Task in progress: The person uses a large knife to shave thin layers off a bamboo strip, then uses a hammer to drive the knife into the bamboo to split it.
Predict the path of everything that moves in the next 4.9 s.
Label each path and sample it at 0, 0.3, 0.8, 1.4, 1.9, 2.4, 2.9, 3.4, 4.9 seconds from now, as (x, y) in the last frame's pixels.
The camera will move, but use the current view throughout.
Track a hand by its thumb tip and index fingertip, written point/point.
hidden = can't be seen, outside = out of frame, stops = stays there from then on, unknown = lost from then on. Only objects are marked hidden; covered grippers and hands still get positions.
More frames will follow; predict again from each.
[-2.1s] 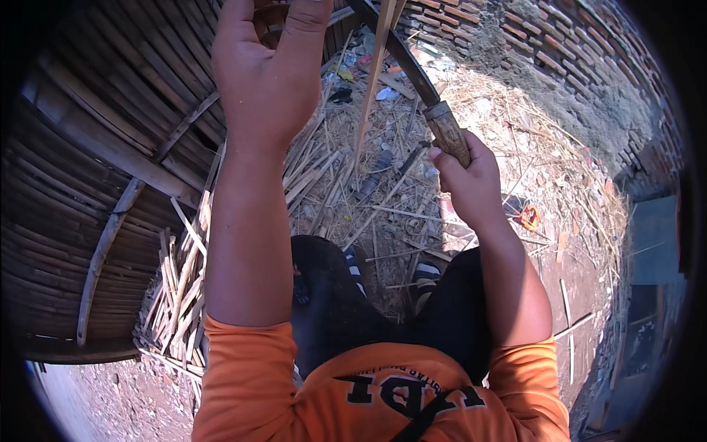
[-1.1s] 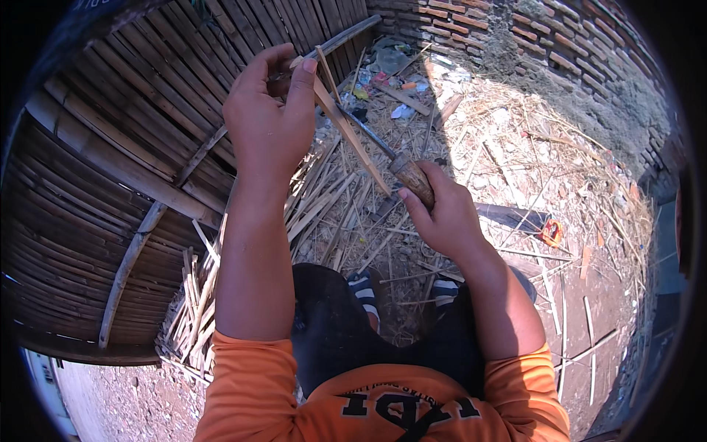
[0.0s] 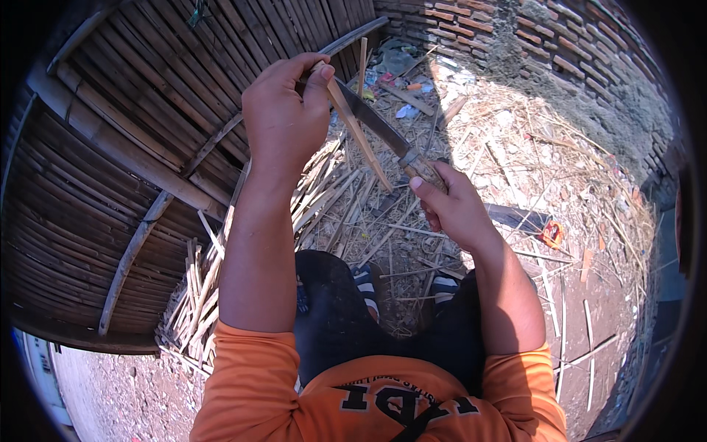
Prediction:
large knife with wooden handle: (387, 135) (383, 137) (382, 142) (387, 152) (383, 154) (376, 147) (376, 152) (361, 165) (364, 168)
narrow bamboo strip: (356, 130) (357, 131) (354, 130) (363, 138) (362, 140) (353, 140) (346, 135) (320, 136) (310, 138)
left hand: (326, 69)/(321, 62) (325, 63)/(316, 59) (322, 64)/(315, 59) (343, 82)/(339, 75) (342, 86)/(334, 79) (331, 86)/(322, 80) (326, 86)/(318, 82) (286, 98)/(283, 92) (268, 97)/(265, 88)
right hand: (413, 185)/(417, 181) (414, 194)/(426, 174) (407, 191)/(418, 180) (403, 195)/(416, 183) (401, 196)/(414, 182) (392, 192)/(405, 174) (391, 186)/(400, 184) (376, 200)/(390, 188) (376, 189)/(395, 191)

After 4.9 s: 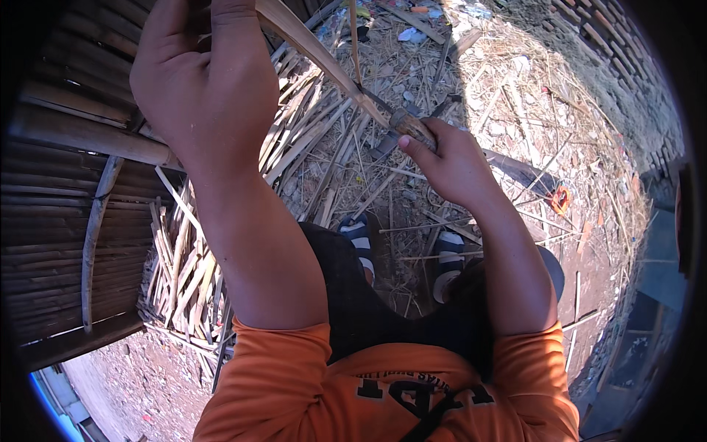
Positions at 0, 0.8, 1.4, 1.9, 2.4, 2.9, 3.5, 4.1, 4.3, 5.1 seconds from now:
large knife with wooden handle: (383, 106) (385, 109) (370, 100) (374, 111) (360, 90) (369, 105) (368, 111) (379, 125) (376, 120) (368, 143)
narrow bamboo strip: (323, 61) (328, 54) (320, 65) (328, 60) (307, 57) (302, 63) (301, 64) (315, 65) (316, 65) (296, 95)
left hand: outside outside outside outside outside outside (191, 1)/outside outside outside (119, 30)/(194, 29)
right hand: (403, 141)/(423, 142) (404, 140)/(422, 140) (396, 142)/(406, 147) (397, 156)/(414, 152) (382, 139)/(402, 130) (390, 143)/(402, 147) (389, 156)/(404, 154) (394, 164)/(409, 160) (395, 161)/(409, 157) (385, 177)/(401, 174)

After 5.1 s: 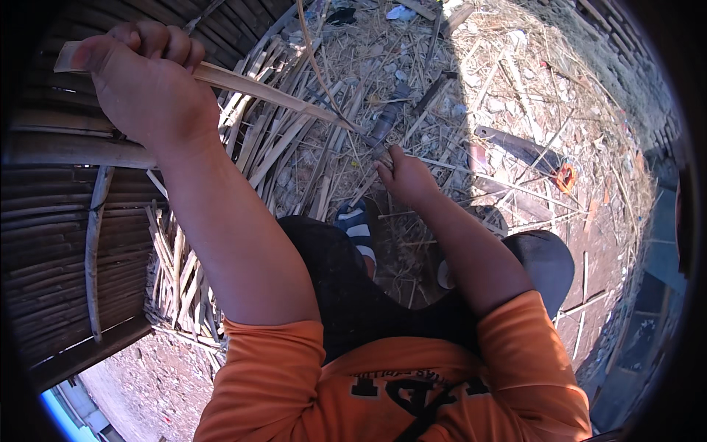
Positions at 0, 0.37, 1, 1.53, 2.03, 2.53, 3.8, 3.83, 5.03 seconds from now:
large knife with wooden handle: (356, 128) (337, 114) (354, 121) (359, 129) (322, 114) (376, 135) (446, 34) (445, 33) (360, 104)
narrow bamboo strip: (254, 88) (251, 90) (255, 85) (255, 88) (247, 97) hidden (256, 101) (255, 102) (281, 195)
left hand: (60, 65)/(141, 39) (72, 72)/(138, 46) (73, 53)/(154, 34) (71, 72)/(148, 46) (66, 89)/(133, 67) unknown
right hand: (376, 163)/(393, 157) (367, 146)/(385, 144) (377, 150)/(393, 154) (384, 165)/(398, 162) (363, 158)/(375, 150) (390, 160)/(402, 163) (495, 120)/(516, 106) (496, 120)/(517, 105) (428, 142)/(430, 126)

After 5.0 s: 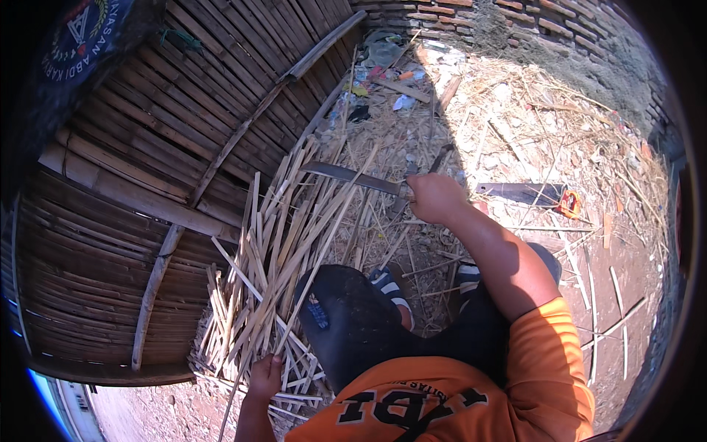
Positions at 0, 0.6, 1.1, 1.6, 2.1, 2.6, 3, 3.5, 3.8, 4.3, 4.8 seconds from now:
large knife with wooden handle: (367, 181) (382, 162) (428, 114) (375, 181) (359, 210) (417, 105) (346, 226) (347, 249) (421, 104) (408, 126) (450, 103)
narrow bamboo strip: (320, 254) (318, 261) (338, 234) (335, 243) (339, 241) (345, 241) (338, 242) (337, 242) (327, 236) (329, 213) (354, 226)
thin bamboo sliver: hidden hidden hidden hidden hidden hidden hidden hidden hidden (431, 177) (440, 162)
left hand: (277, 355)/(278, 366) (276, 354)/(280, 370) (291, 355)/(294, 369) (298, 358)/(298, 368) (296, 358)/(296, 369) (299, 363)/(300, 375) (294, 359)/(300, 380) (296, 361)/(301, 380) (290, 364)/(294, 382) (282, 366)/(287, 387) (287, 373)/(293, 395)
right hand: (417, 200)/(418, 189) (430, 186)/(429, 173) (461, 166)/(465, 150) (427, 204)/(424, 186) (419, 212)/(414, 195) (438, 164)/(443, 150) (405, 229)/(402, 211) (409, 231)/(401, 216) (424, 170)/(427, 161) (406, 178)/(408, 167) (420, 150)/(416, 140)

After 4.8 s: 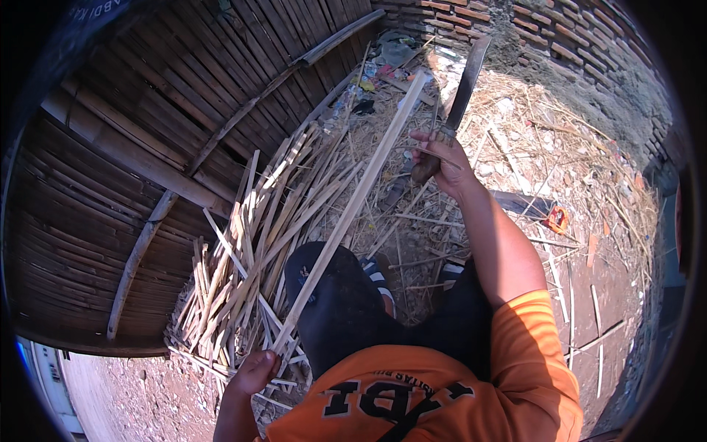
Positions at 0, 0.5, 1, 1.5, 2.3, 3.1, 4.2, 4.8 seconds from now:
large knife with wooden handle: (458, 105) (496, 98) (605, 134) (369, 205) (456, 109) (530, 98) (365, 182) (382, 161)
narrow bamboo strip: (351, 210) (318, 211) (333, 224) (343, 226) (354, 230) (351, 233) (353, 224) (359, 226)
thin bamboo sliver: (442, 158) (484, 134) hidden hidden hidden hidden hidden hidden
left hand: (269, 350)/(272, 373) (258, 344)/(264, 365) (275, 343)/(277, 363) (287, 344)/(292, 359) (289, 346)/(290, 356) (287, 347)/(286, 351) (302, 333)/(301, 348) (299, 333)/(298, 344)
right hand: (424, 144)/(422, 135) (469, 128)/(469, 126) (575, 146)/(576, 147) (435, 207)/(433, 191) (440, 150)/(444, 150) (509, 128)/(522, 130) (410, 216)/(407, 202) (426, 197)/(426, 184)

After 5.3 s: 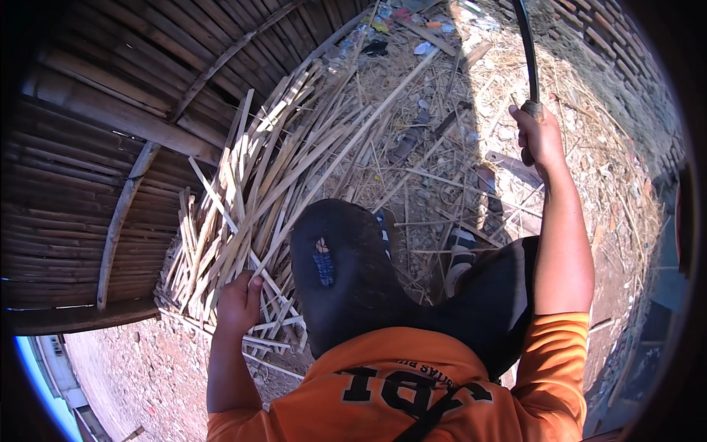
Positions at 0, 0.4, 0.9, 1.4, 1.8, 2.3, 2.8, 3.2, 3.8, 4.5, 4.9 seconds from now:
large knife with wooden handle: (532, 75) (559, 85) (555, 109) (561, 109) (551, 107) (530, 92) (459, 52) (408, 34) (510, 34) (489, 73) (528, 85)
narrow bamboo strip: (337, 160) (329, 179) (332, 204) (332, 204) (332, 204) hidden hidden hidden hidden hidden hidden
wide pale bamboo strip: hidden hidden hidden hidden (250, 196) (165, 127) (266, 138) (347, 177) (385, 174) (354, 154) (266, 162)
left hand: (261, 278)/(258, 282) (273, 257)/(266, 256) (262, 223)/(256, 210) (242, 211)/(235, 199) (281, 231)/(272, 228) (190, 151)/(201, 150) (265, 121)/(294, 140) (344, 185)/(360, 201) (291, 284)/(277, 280) (288, 267)/(275, 270) (268, 215)/(254, 205)
right hand: (511, 110)/(522, 122) (546, 133)/(555, 140) (546, 154)/(553, 159) (549, 149)/(556, 156) (542, 149)/(550, 156) (524, 139)/(532, 146) (457, 129)/(467, 129) (383, 124)/(384, 116) (482, 74)/(479, 78) (493, 140)/(496, 121) (511, 139)/(513, 131)

